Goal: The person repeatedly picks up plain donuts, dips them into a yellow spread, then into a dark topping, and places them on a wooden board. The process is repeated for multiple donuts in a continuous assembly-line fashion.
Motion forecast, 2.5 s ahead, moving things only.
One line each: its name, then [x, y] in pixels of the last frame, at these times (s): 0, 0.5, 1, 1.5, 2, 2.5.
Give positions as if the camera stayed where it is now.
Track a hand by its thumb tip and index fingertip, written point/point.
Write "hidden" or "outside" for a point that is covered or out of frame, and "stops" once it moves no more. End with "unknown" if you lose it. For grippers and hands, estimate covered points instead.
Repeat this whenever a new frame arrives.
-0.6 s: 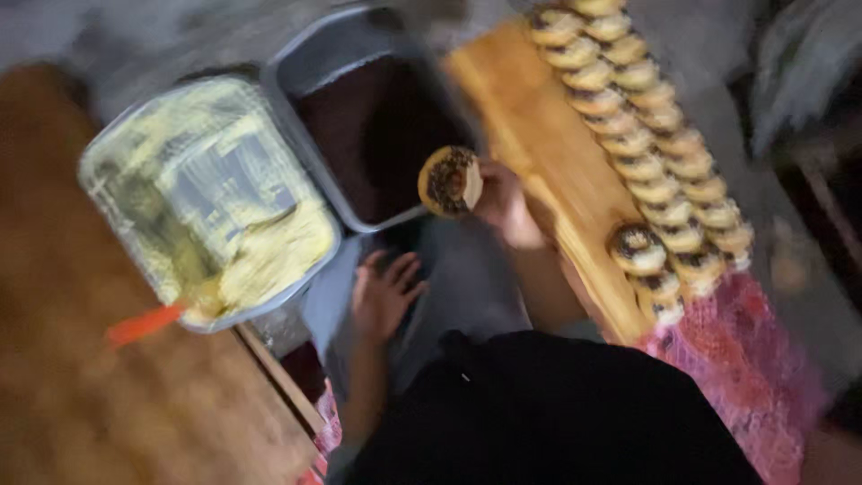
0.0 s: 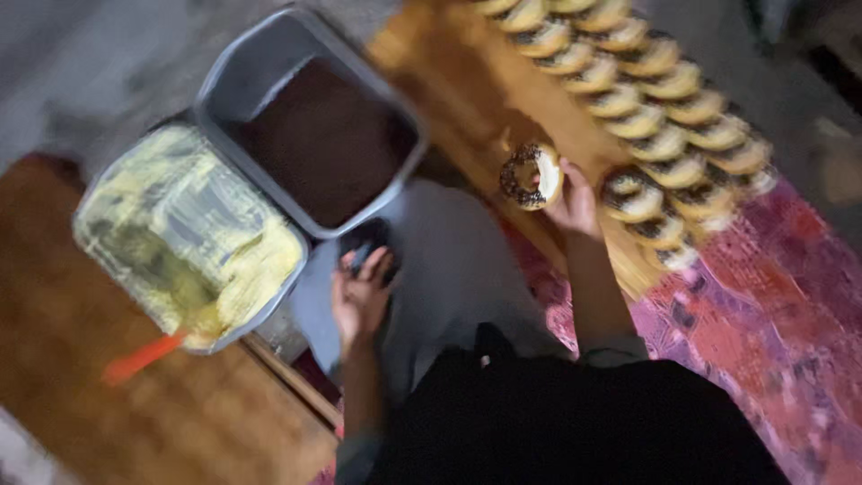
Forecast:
donut with chocolate sprinkles: [531, 175] [531, 177] [530, 179] [585, 168] stops
right hand: [560, 163]/[543, 153] [291, 200]/[293, 192] [557, 178]/[555, 167] [631, 184]/[639, 165] [584, 208]/[627, 153] [573, 198]/[610, 141]

